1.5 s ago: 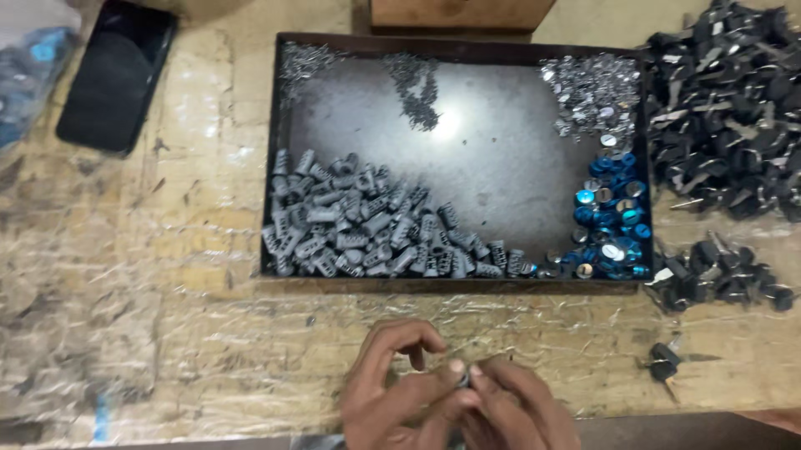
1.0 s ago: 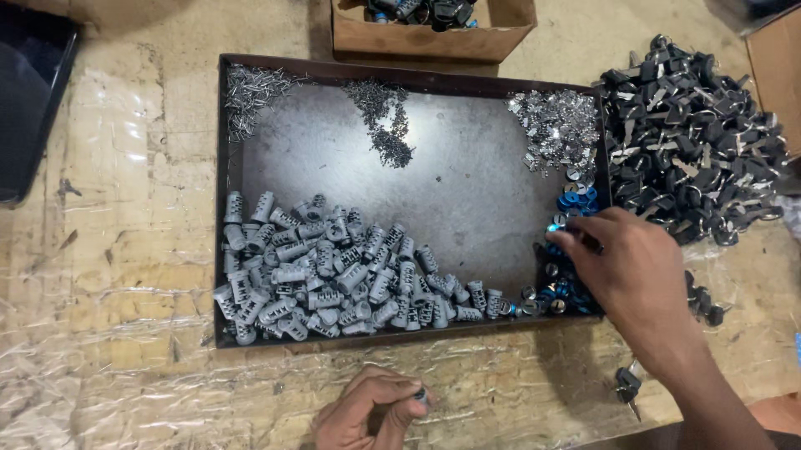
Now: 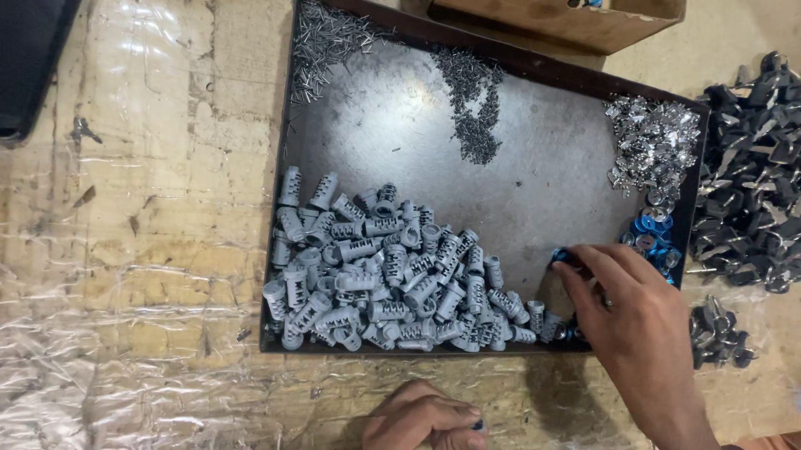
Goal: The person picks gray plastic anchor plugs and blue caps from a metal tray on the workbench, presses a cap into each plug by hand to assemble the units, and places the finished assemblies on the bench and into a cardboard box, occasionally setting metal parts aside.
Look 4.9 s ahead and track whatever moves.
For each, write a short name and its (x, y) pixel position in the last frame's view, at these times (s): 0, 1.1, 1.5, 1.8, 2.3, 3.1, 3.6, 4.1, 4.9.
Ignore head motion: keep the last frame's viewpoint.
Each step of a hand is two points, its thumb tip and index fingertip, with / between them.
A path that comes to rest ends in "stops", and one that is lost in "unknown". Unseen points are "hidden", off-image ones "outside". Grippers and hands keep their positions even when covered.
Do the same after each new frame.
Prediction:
gray slotted plug: (477, 425) (474, 427) (479, 442) outside outside outside outside (508, 417) (477, 418)
blue metal cap: hidden (568, 206) (497, 432) outside outside outside outside (516, 413) (484, 416)
pair of black-headed keys on a ring: (652, 423) (652, 423) (652, 423) (652, 423) (652, 423) (548, 430) (466, 436) (532, 407) (507, 413)
left hand: (485, 431)/(466, 419) (479, 420)/(464, 415) (468, 440)/(462, 429) outside outside outside outside (506, 438)/(526, 415) (473, 410)/(470, 400)
right hand: (567, 278)/(578, 257) (583, 220)/(572, 191) (509, 418)/(525, 414) outside outside (546, 432)/(546, 410) (444, 448)/outside (654, 283)/(654, 264) (630, 268)/(625, 255)

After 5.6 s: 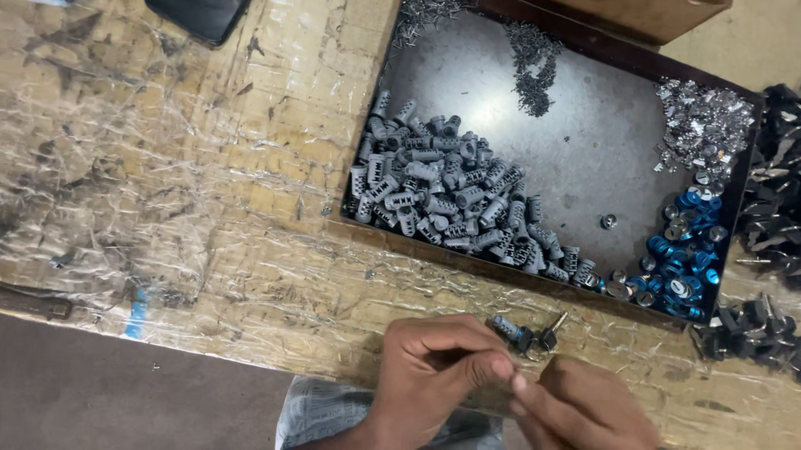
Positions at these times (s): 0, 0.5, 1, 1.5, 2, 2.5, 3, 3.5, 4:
tiny silver metal plate: (516, 371) hidden hidden hidden hidden hidden hidden hidden (547, 375)
left hand: (504, 363)/(507, 360) (478, 319)/(475, 320) (480, 329)/(470, 328) (474, 324)/(468, 327) (473, 313)/(470, 321) (483, 323)/(475, 327) (484, 329)/(476, 330) (497, 319)/(499, 323) (540, 367)/(536, 375)
right hand: (515, 394)/(524, 377) (568, 121)/(565, 108) (574, 123)/(574, 114) (585, 120)/(586, 107) (623, 146)/(612, 153) (592, 112)/(587, 120) (578, 132)/(578, 122) (590, 306)/(580, 308) (561, 379)/(549, 374)

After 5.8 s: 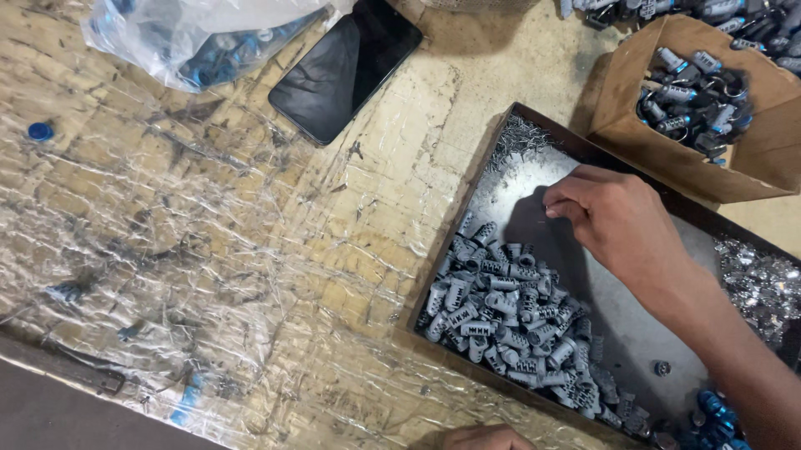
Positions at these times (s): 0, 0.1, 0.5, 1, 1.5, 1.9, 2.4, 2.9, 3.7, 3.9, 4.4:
gray slotted plug: hidden hidden hidden hidden hidden hidden hidden (586, 338) (385, 263) stops
gray slotted plug: hidden hidden hidden hidden hidden hidden hidden hidden (648, 346) (648, 346) (670, 327)
right hand: (564, 213)/(552, 202) (564, 204)/(558, 193) (599, 324)/(595, 315) outside outside (628, 423)/(625, 404) (613, 353)/(626, 325) (589, 354)/(596, 322) (583, 221)/(581, 207) (637, 260)/(641, 244) (672, 333)/(672, 305)

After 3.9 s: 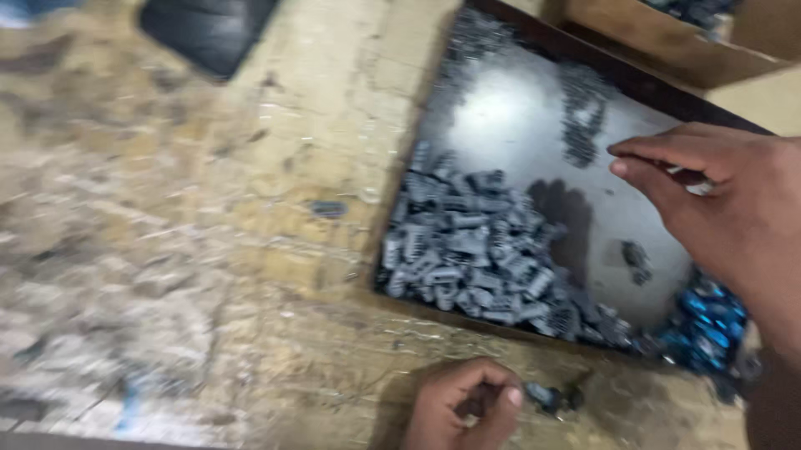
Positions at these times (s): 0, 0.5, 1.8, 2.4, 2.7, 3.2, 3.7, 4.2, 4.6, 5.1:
blue metal cap: (641, 276) (641, 276) (641, 276) (641, 276) (641, 276) (630, 247) (634, 253) (648, 285) (639, 282) (612, 397)
gray slotted plug: (632, 254) (650, 233) outside (463, 445) (460, 395) (459, 395) (457, 404) (465, 398) (461, 386) (516, 409)
left hand: (517, 395)/(513, 400) (516, 391)/(516, 398) outside (489, 436)/(471, 416) (457, 394)/(452, 386) (465, 397)/(450, 389) (460, 410)/(458, 399) (468, 399)/(460, 391) (461, 382)/(458, 374) (516, 424)/(512, 414)
right hand: (615, 164)/(618, 145) (651, 238)/(652, 208) outside/(539, 436) (449, 440)/(455, 406) (592, 375)/(601, 361) (628, 264)/(638, 262) (622, 255)/(638, 264) (649, 308)/(658, 274) (664, 308)/(664, 278) (611, 398)/(622, 384)

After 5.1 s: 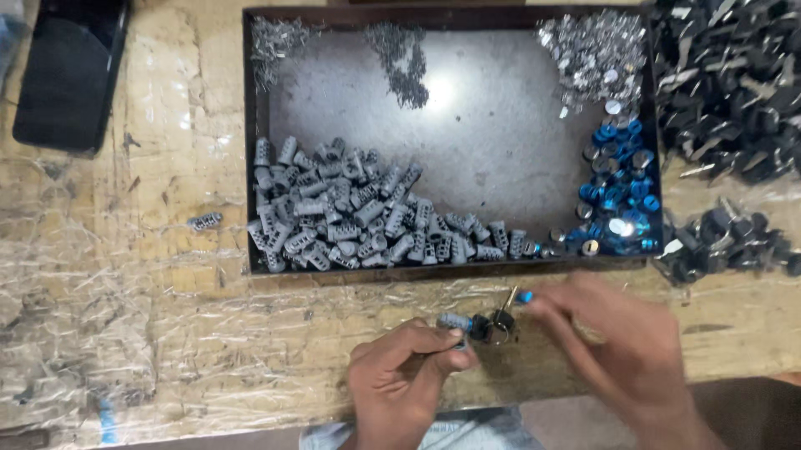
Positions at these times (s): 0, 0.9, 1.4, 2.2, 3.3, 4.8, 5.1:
gray slotted plug: (454, 321) (454, 321) (450, 343) hidden hidden hidden hidden
blue metal cap: (526, 297) (439, 418) (393, 346) (448, 396) hidden hidden hidden
gray slotted plug: (459, 342) (431, 423) (388, 352) hidden hidden hidden hidden
left hand: (457, 355)/(452, 346) (452, 419)/(456, 396) (400, 348)/(399, 337) (427, 402)/(444, 385) (434, 336)/(430, 337) (451, 322)/(451, 328) (443, 323)/(444, 331)
right hand: (532, 299)/(535, 283) (463, 436)/(463, 419) (463, 356)/(465, 341) (474, 399)/(488, 401) outside (454, 97)/(457, 86) (506, 165)/(509, 170)

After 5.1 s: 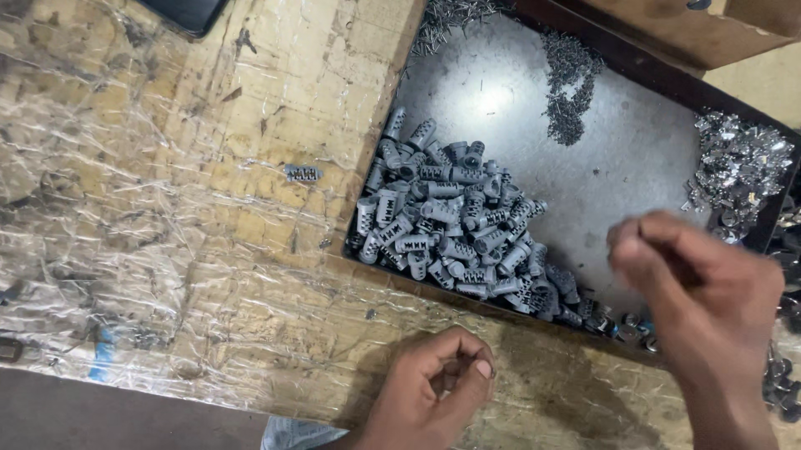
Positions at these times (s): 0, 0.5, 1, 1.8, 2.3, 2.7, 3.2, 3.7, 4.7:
gray slotted plug: hidden hidden hidden hidden hidden hidden hidden (581, 293) (547, 432)
tiny silver metal plate: hidden (547, 423) (534, 407) (493, 392) (470, 384) (485, 420) (488, 406) (501, 416) (535, 442)
left hand: (494, 368)/(490, 376) (536, 418)/(532, 428) (534, 422)/(523, 417) (478, 355)/(469, 357) (456, 371)/(464, 375) (474, 416)/(486, 415) (482, 410)/(487, 412) (477, 367)/(479, 370) (530, 430)/outside
right hand: (625, 244)/(618, 246) (558, 416)/(550, 411) (542, 402)/(546, 402) (487, 81)/(490, 74) (474, 399)/(492, 396) (480, 424)/(492, 433) (499, 428)/(504, 411) (579, 306)/(592, 276) outside/(565, 421)

